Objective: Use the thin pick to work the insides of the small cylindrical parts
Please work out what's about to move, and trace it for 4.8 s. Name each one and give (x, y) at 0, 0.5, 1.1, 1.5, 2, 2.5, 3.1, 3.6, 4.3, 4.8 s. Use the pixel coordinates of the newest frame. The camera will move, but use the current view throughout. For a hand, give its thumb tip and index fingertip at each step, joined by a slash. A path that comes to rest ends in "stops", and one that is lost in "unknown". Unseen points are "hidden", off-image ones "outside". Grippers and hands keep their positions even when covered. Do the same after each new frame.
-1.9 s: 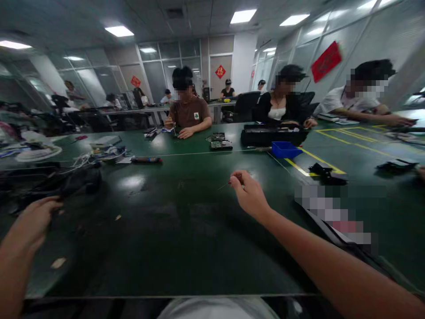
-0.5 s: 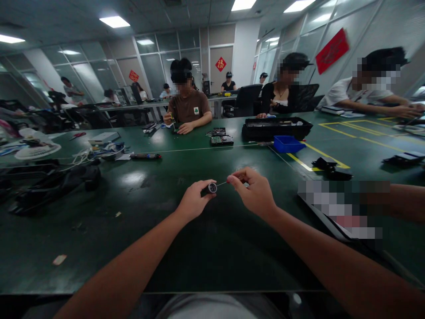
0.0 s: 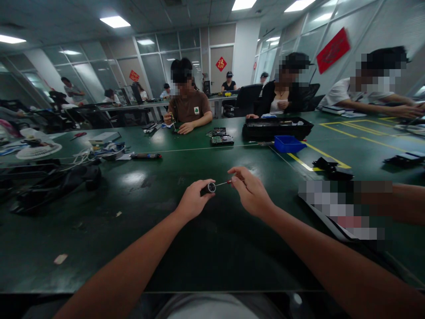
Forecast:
right hand: (233, 176)/(227, 173) (234, 171)/(232, 174) (233, 171)/(231, 176) (234, 172)/(232, 175) (230, 175)/(232, 180) (235, 175)/(232, 172) (237, 170)/(234, 175) (234, 171)/(231, 175) (237, 171)/(235, 176) (238, 171)/(236, 175)

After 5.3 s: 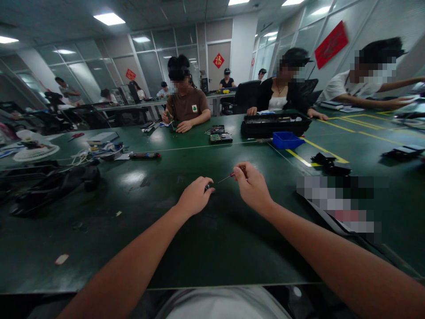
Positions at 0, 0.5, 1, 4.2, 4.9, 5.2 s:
small black cylinder with silver rim: (207, 187) (209, 192) (186, 177) hidden hidden hidden
small black cylinder with silver rim: hidden hidden hidden (40, 215) (197, 179) (206, 187)
left hand: (213, 188)/(214, 184) (212, 194)/(214, 191) (199, 177)/(199, 174) (51, 208)/(52, 201) (202, 184)/(203, 170) (210, 192)/(213, 183)

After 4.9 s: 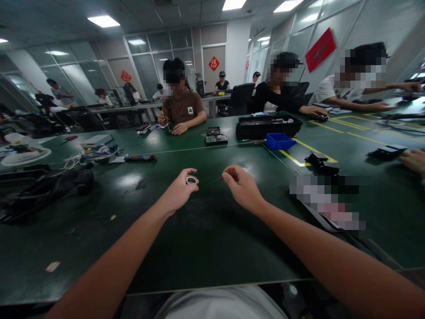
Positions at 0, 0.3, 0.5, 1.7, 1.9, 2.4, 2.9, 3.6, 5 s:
small black cylinder with silver rim: (191, 181) (201, 189) (199, 187) (200, 187) (200, 187) (200, 187) (200, 187) stops
left hand: (197, 186)/(198, 172) (204, 194)/(207, 185) (202, 193)/(205, 180) (204, 193)/(207, 180) (204, 193)/(206, 180) (204, 193)/(207, 181) (204, 192)/(207, 179) stops

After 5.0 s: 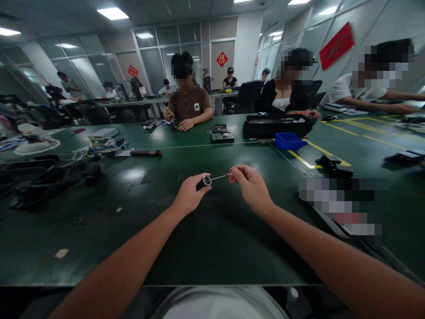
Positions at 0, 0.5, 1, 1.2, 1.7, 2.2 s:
left hand: (209, 187)/(211, 175) (209, 188)/(212, 176) (209, 190)/(211, 178) (209, 191)/(211, 178) (209, 191)/(212, 179) (204, 180)/(202, 170)

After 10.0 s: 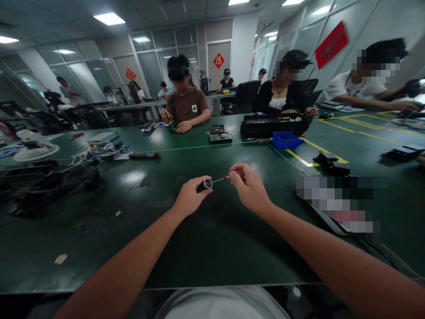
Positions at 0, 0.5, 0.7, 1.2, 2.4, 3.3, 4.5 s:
small black cylinder with silver rim: (205, 184) (207, 186) (207, 186) (207, 187) (205, 184) (205, 185) (211, 204)
left hand: (210, 191)/(212, 179) (213, 191)/(214, 179) (213, 191)/(214, 179) (213, 192)/(214, 181) (210, 189)/(212, 177) (209, 190)/(210, 179) (217, 209)/(218, 201)
right hand: (231, 172)/(228, 170) (236, 164)/(233, 169) (234, 166)/(231, 171) (233, 170)/(230, 177) stops

